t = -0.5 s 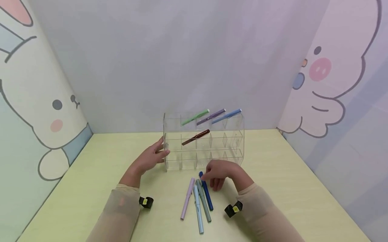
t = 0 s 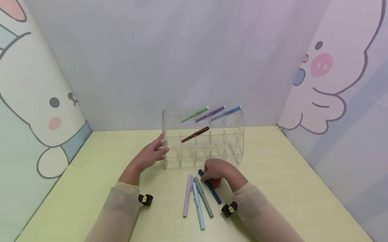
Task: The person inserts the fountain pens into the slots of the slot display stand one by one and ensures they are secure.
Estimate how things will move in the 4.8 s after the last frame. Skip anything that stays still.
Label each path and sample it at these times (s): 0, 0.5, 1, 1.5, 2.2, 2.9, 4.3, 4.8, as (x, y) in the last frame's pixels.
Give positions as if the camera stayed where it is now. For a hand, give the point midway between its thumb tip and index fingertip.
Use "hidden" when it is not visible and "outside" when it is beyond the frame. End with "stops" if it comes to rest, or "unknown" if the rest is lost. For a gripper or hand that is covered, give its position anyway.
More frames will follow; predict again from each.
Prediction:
dark blue fountain pen: (210, 187) (213, 181) (215, 173) (216, 157) (229, 128) (225, 128) (210, 134) (210, 135)
right hand: (205, 184) (207, 177) (207, 161) (214, 142) (241, 119) (237, 122) (223, 129) (232, 124)

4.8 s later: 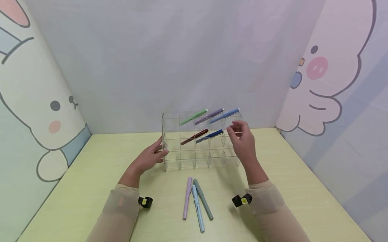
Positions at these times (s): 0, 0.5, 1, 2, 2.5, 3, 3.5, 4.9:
gray-green fountain pen: (204, 199) (204, 199) (203, 200) (212, 185) (223, 156) (238, 129) (234, 130) (224, 134)
right hand: (231, 126) (203, 165) (199, 188) (206, 181) (223, 149) (246, 124) (242, 126) (232, 133)

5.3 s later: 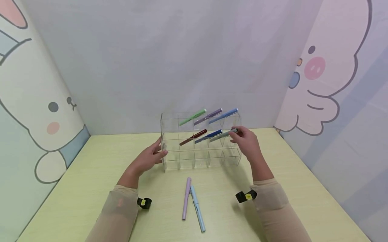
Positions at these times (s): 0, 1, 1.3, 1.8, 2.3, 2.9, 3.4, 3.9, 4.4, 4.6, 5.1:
pale blue fountain pen: (198, 209) (198, 209) (198, 209) (203, 203) (206, 175) (204, 145) (200, 151) (195, 157) stops
right hand: (232, 130) (196, 181) (196, 197) (198, 196) (200, 165) (211, 139) (204, 147) (200, 152) (200, 154) (201, 152) (207, 159)

